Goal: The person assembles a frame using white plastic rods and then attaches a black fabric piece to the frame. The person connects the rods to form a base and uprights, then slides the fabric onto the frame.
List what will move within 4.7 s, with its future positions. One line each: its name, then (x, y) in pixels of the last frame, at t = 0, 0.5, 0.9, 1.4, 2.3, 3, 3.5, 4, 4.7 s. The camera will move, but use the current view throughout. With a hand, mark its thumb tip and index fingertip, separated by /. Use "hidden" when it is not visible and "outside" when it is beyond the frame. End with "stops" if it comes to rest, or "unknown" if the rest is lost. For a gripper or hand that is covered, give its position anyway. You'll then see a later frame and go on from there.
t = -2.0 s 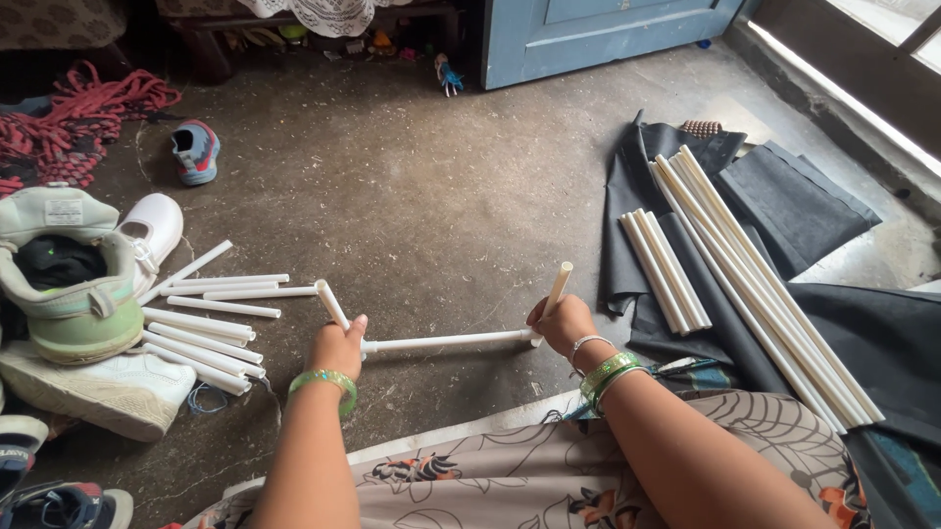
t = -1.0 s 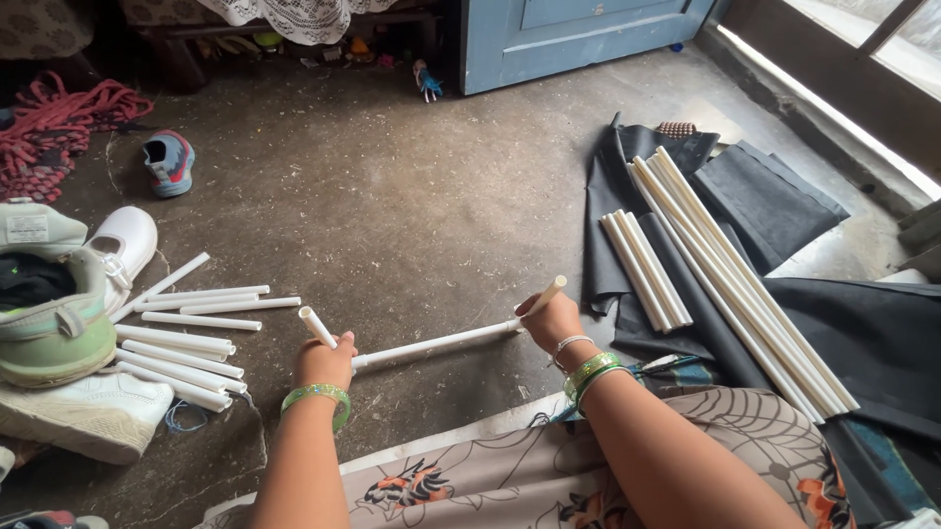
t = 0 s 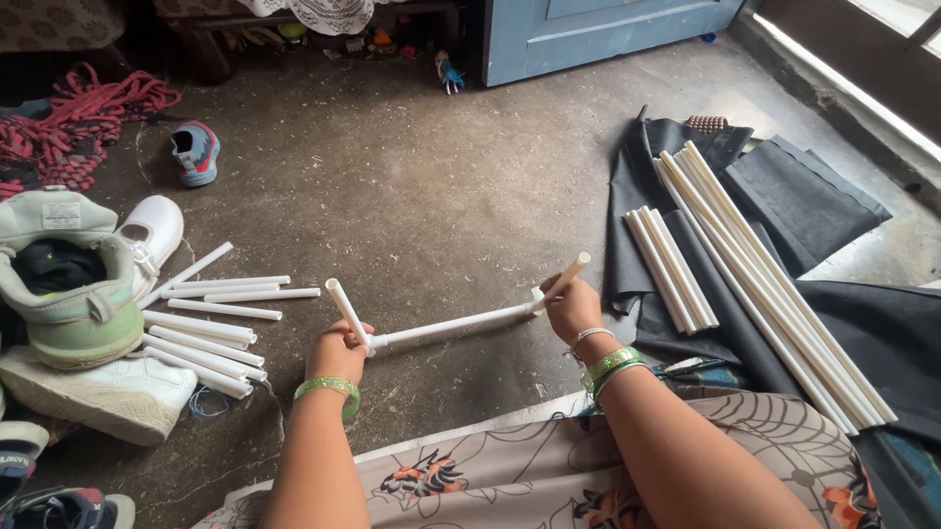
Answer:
white U-shaped rod frame: (453, 323) (453, 326) (454, 326) (454, 282) (445, 287) (420, 292) (352, 331) (388, 306) (440, 317)
left hand: (366, 350)/(371, 332) (370, 357)/(373, 334) (370, 355)/(369, 334) (405, 331)/(402, 323) (478, 345)/(475, 333) (413, 302)/(420, 309) (276, 297)/(324, 326) (305, 283)/(338, 291) (308, 293)/(333, 304)
right hand: (547, 300)/(543, 290) (548, 304)/(541, 288) (551, 298)/(541, 284) (505, 309)/(518, 259) (516, 305)/(508, 304) (508, 292)/(503, 286) (489, 310)/(457, 335) (503, 294)/(489, 310) (550, 256)/(538, 298)

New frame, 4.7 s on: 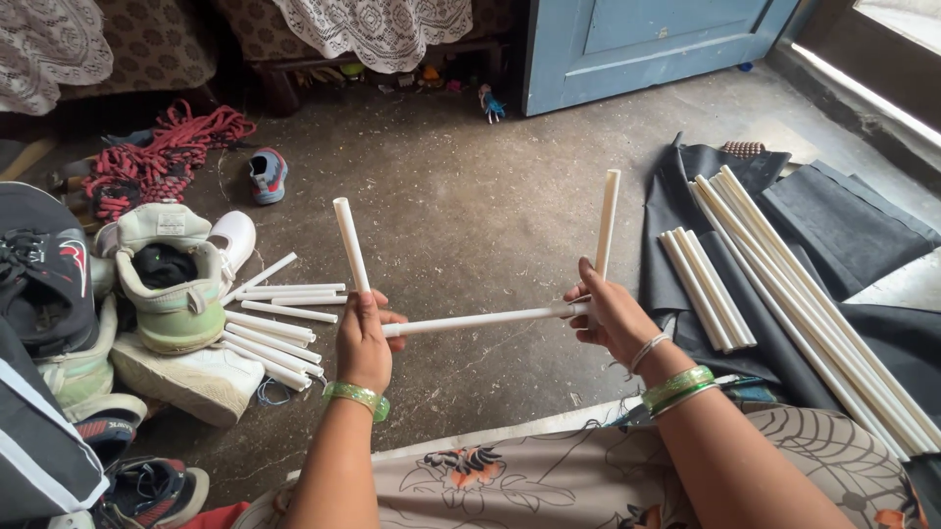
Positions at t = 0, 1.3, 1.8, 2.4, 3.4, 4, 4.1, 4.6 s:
white U-shaped rod frame: (478, 319) (499, 342) (501, 343) (505, 340) (497, 346) (493, 346) (487, 343) (501, 337)
left hand: (364, 294)/(383, 306) (423, 338)/(411, 326) (425, 356)/(423, 326) (422, 337)/(422, 336) (416, 354)/(425, 333) (427, 348)/(426, 327) (423, 347)/(424, 327) (476, 341)/(479, 330)
right hand: (580, 264)/(569, 304) (580, 316)/(579, 326) (588, 345)/(582, 308) (589, 353)/(585, 315) (583, 359)/(578, 321) (759, 318)/(777, 302) (813, 325)/(820, 311) (803, 350)/(813, 344)

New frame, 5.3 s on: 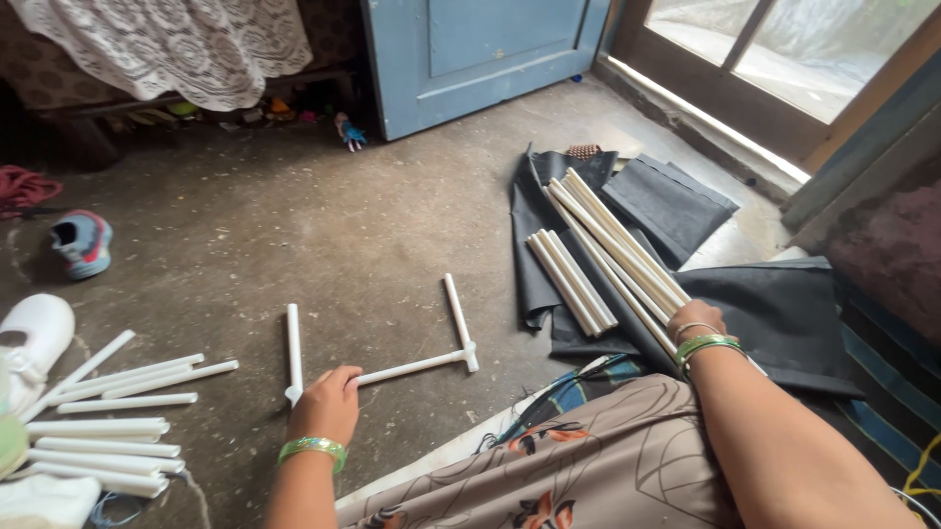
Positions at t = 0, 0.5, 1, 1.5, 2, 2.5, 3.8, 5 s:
white U-shaped rod frame: (390, 372) (387, 381) (397, 373) (389, 373) (388, 373) (387, 372) (398, 338) (506, 285)
long white plastic rod: (654, 276) (485, 140) (493, 154) (487, 173) (490, 183) (489, 180) (405, 150) (299, 265)
left hand: (355, 378)/(358, 370) (370, 364)/(370, 350) (393, 362)/(392, 350) (402, 364)/(400, 355) (399, 368)/(398, 361) (409, 365)/(408, 356) (448, 231)/(445, 225) (469, 289)/(467, 266)
right hand: (678, 321)/(687, 314) (511, 290)/(509, 283) (469, 300)/(480, 292) (458, 298)/(469, 293) (463, 300)/(473, 293) (464, 303)/(469, 296) (473, 310)/(471, 277) (534, 228)/(516, 238)

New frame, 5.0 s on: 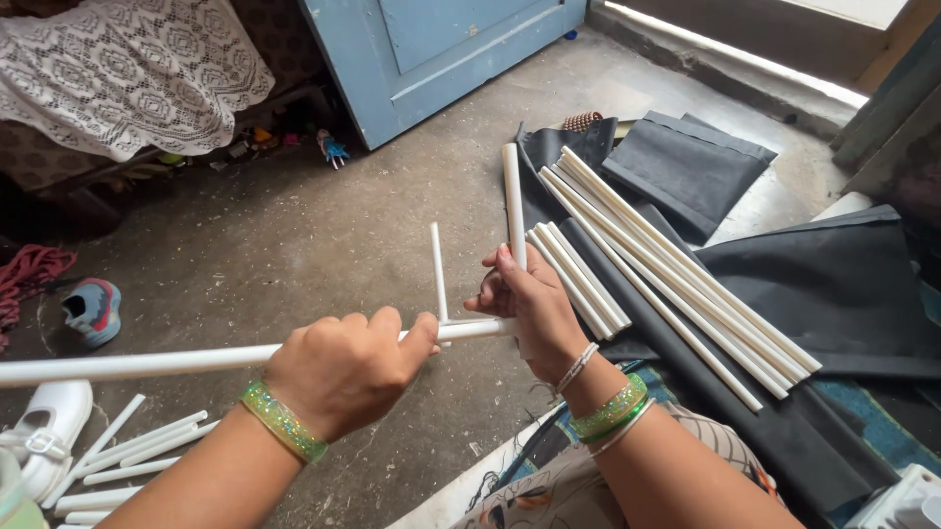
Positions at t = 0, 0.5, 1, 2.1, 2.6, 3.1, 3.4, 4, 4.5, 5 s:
white U-shaped rod frame: (485, 320) (484, 323) (482, 331) (423, 405) (438, 405) (446, 402) (452, 394) (453, 376) stops
long white plastic rod: (221, 359) (249, 380) (171, 367) (366, 190) (540, 88) (518, 128) stops
long white plastic rod: (647, 288) (647, 288) (647, 288) (647, 288) (647, 288) (647, 288) (647, 288) (662, 285) (632, 237) (573, 249)
left hand: (427, 346)/(426, 316) (448, 354)/(421, 362) (441, 357)/(415, 363) (371, 461)/(354, 431) (368, 466)/(377, 443) (405, 473)/(405, 450) (411, 462)/(409, 445) (414, 446)/(410, 435) (413, 441)/(408, 431) (413, 437)/(411, 420)
right hand: (507, 250)/(491, 263) (504, 262)/(489, 275) (484, 285)/(470, 292) (495, 322)/(482, 305) (509, 286)/(486, 303) (519, 265)/(510, 256) (628, 244)/(641, 238) (668, 295)/(672, 287) (663, 293)/(675, 276) (529, 282)/(540, 272)

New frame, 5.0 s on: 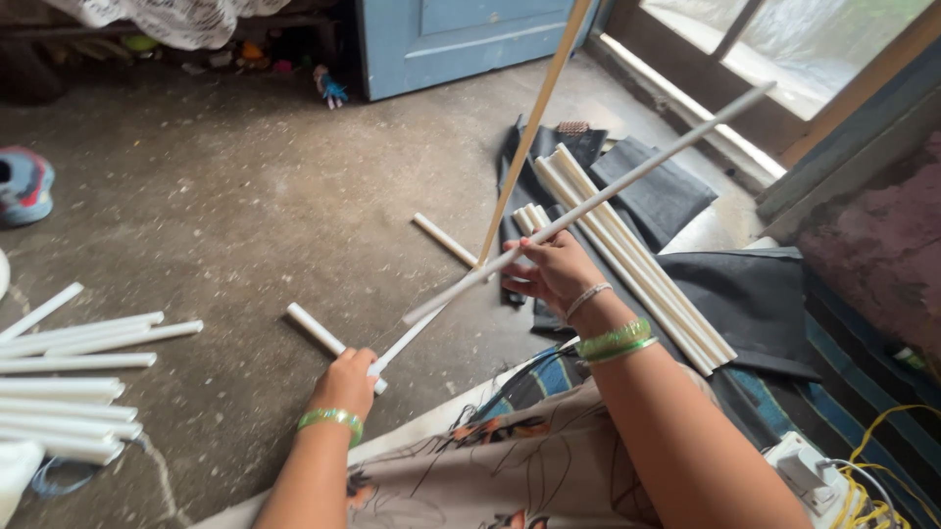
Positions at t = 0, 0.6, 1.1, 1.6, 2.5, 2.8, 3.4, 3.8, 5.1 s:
white U-shaped rod frame: (423, 322) (409, 328) (423, 314) (422, 318) (433, 307) (431, 293) (431, 293) (431, 293) (504, 219)
long white plastic rod: (541, 103) (541, 103) (541, 103) (541, 103) (541, 103) (541, 103) (541, 103) (541, 103) (495, 55)
long white plastic rod: (588, 206) (491, 191) (429, 215) (425, 218) (372, 215) (363, 212) (354, 218) (348, 170) (205, 160)
left hand: (375, 377)/(374, 361) (367, 380)/(363, 359) (368, 375)/(364, 355) (371, 374)/(367, 356) (383, 361)/(373, 350) (372, 320)/(369, 330) (367, 327)/(368, 333) (367, 335)/(363, 336) (359, 256)/(369, 257)
right hand: (525, 240)/(533, 234) (414, 288)/(423, 263) (398, 302)/(397, 278) (395, 305)/(393, 282) (367, 312)/(369, 291) (367, 308)/(366, 288) (362, 314)/(358, 296) (358, 325)/(353, 308) (450, 253)/(441, 290)

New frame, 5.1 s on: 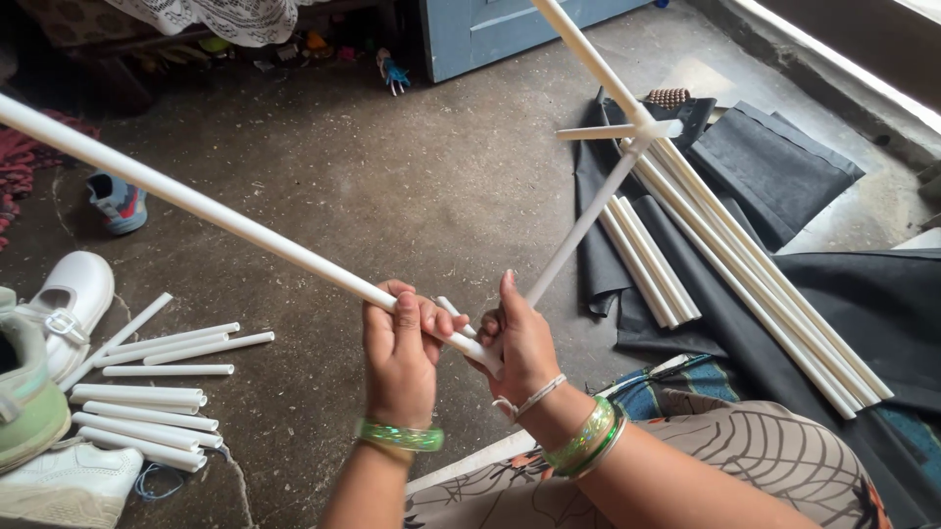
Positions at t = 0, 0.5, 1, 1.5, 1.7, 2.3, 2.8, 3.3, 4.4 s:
white U-shaped rod frame: (578, 235) (599, 231) (513, 235) (488, 322) (512, 327) (558, 247) (585, 217) (538, 233) (547, 224)
long white plastic rod: (566, 29) (564, 2) (194, 49) (83, 310) (117, 234) (174, 298) (217, 389) (186, 447) (252, 487)
long white plastic rod: (221, 215) (191, 206) (341, 277) (332, 261) (327, 253) (340, 118) (285, 94) (227, 148) (202, 204)
left hand: (406, 292)/(419, 291) (410, 292)/(425, 299) (292, 275)/(327, 265) (273, 262)/(305, 277) (369, 283)/(369, 284) (475, 311)/(457, 298) (199, 331)/(166, 326) (121, 394)/(68, 390) (414, 417)/(384, 392)
right hand: (513, 274)/(502, 317) (527, 279)/(515, 317) (503, 279)/(508, 313) (498, 308)/(519, 305) (496, 320)/(533, 263) (593, 282)/(530, 257) (584, 287)/(566, 257) (556, 302)/(532, 287) (572, 275)/(546, 271)

